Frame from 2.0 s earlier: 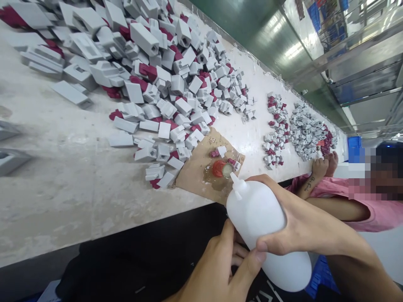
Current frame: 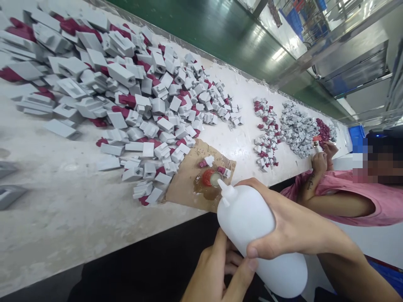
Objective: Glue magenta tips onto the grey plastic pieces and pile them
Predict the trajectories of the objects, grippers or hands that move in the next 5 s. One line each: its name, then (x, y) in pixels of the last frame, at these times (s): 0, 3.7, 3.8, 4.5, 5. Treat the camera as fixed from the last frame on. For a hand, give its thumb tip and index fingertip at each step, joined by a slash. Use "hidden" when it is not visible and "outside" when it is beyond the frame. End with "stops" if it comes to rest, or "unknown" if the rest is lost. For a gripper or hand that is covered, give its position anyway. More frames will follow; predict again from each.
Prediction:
grey piece with magenta tip: hidden hidden hidden (247, 221) (246, 186)
right hand: (247, 266)/(232, 195) (226, 41)/(226, 46) (227, 63)/(222, 73) (257, 231)/(252, 213) (248, 191)/(247, 181)

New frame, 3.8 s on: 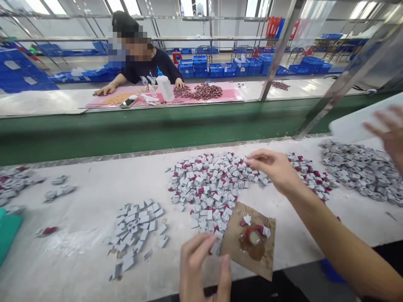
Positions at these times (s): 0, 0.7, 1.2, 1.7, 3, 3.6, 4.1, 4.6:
grey piece with magenta tip: hidden (279, 278) (283, 248) (271, 246) (288, 239) (284, 240) (284, 230) (235, 145)
small grey plastic piece: hidden hidden (175, 240) (186, 249) (268, 235) (274, 235) (276, 227) (232, 145)
left hand: (217, 251)/(215, 237) (275, 275)/(276, 273) (171, 241)/(167, 241) (186, 248)/(179, 242) (272, 232)/(265, 223) (277, 234)/(273, 228) (274, 228)/(270, 219) (229, 149)/(228, 146)
right hand: (243, 161)/(243, 161) (284, 285)/(272, 264) (284, 249)/(280, 240) (274, 248)/(271, 239) (287, 235)/(281, 223) (277, 237)/(273, 227) (274, 229)/(268, 213) (288, 166)/(283, 163)

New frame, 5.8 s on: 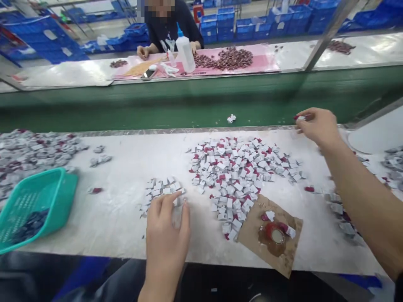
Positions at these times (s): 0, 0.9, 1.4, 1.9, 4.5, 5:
grey piece with magenta tip: (300, 118) (305, 205) (296, 227) (282, 233) (191, 123) (191, 123)
small grey plastic piece: hidden (182, 187) (208, 203) (204, 211) (187, 124) (187, 124)
left hand: (186, 201)/(183, 192) (195, 192)/(194, 191) (215, 215)/(213, 211) (216, 217)/(212, 210) (213, 200)/(211, 192) (186, 212)/(185, 207)
right hand: (293, 117)/(292, 121) (317, 214)/(307, 210) (311, 235)/(307, 231) (299, 243)/(291, 239) unknown

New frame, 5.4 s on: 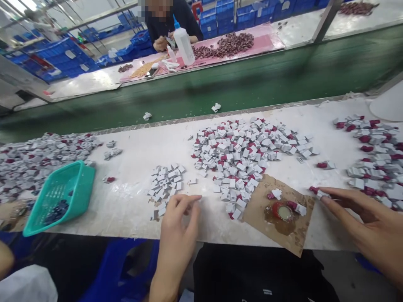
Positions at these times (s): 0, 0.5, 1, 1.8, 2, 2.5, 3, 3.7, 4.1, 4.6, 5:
grey piece with magenta tip: (319, 193) (335, 208) (334, 223) hidden hidden (334, 116) (251, 86) (229, 101) stops
small grey plastic piece: (198, 200) (209, 205) (224, 210) outside hidden (327, 114) (248, 87) (223, 104) stops
grey piece with magenta tip: (325, 165) (325, 165) (325, 165) (325, 165) (325, 165) (325, 165) (323, 158) (329, 196) (331, 208) (299, 213) (306, 211)
small grey plastic piece: hidden hidden hidden hidden hidden hidden hidden hidden (191, 176) (196, 199) (212, 197)
left hand: (193, 201)/(198, 198) (206, 204)/(198, 196) (215, 208)/(206, 198) (308, 208)/(301, 197) (315, 221)/(307, 211) (285, 132)/(270, 133) (246, 82)/(241, 91) (178, 210)/(175, 200) (188, 183)/(189, 176) (203, 207)/(200, 196) (227, 209)/(221, 196)
right hand: (319, 197)/(317, 192) (312, 208)/(312, 201) (304, 216)/(294, 211) (323, 213)/(308, 201) (325, 225)/(306, 213) (348, 166)/(332, 154) (319, 160)/(308, 159) (330, 201)/(318, 190) (333, 212)/(321, 202) (307, 218)/(292, 212) (312, 215)/(300, 206)

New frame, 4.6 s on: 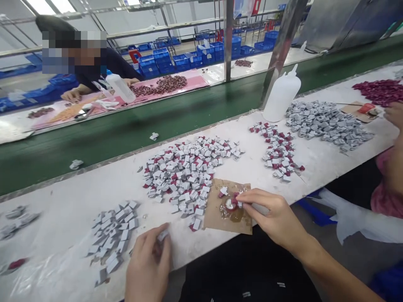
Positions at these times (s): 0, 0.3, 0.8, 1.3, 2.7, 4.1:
grey piece with magenta tip: (237, 201) (238, 198) (239, 193) (238, 197) (132, 140) (132, 140)
small grey plastic piece: (163, 235) (177, 223) (228, 193) (230, 198) (128, 143) (128, 143)
small grey plastic piece: hidden hidden hidden hidden (123, 232) (172, 225)
left hand: (167, 237)/(164, 228) (183, 226)/(180, 217) (234, 195)/(231, 191) (236, 198)/(232, 197) (130, 226)/(122, 229) (177, 228)/(172, 225)
right hand: (242, 204)/(232, 203) (241, 199)/(233, 196) (240, 194)/(237, 188) (239, 200)/(233, 195) unknown

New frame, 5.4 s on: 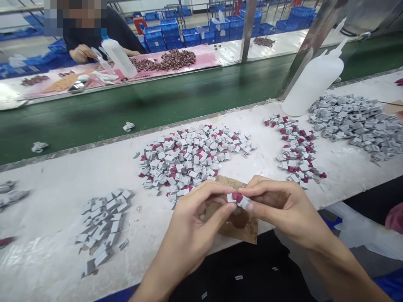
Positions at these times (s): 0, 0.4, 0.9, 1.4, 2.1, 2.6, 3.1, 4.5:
grey piece with magenta tip: (241, 200) (240, 159) (191, 102) (156, 124) stops
small grey plastic piece: (231, 198) (233, 156) (187, 103) (152, 127) stops
grey piece with magenta tip: hidden hidden (270, 120) (266, 140) (270, 173) (272, 175) (256, 201) (227, 155)
small grey plastic piece: hidden hidden hidden hidden (116, 229) (174, 228) (177, 226) (221, 157)
left hand: (236, 200)/(239, 197) (232, 158)/(235, 157) (187, 100)/(185, 113) (153, 151)/(150, 144) (115, 227)/(115, 228) (176, 229)/(176, 220) (185, 230)/(182, 220) (224, 157)/(225, 154)
right hand: (241, 203)/(236, 196) (241, 167)/(236, 155) (271, 122)/(263, 119) (260, 142)/(260, 137) (265, 175)/(265, 171) (273, 177)/(269, 170) (265, 203)/(257, 198) (231, 152)/(224, 145)

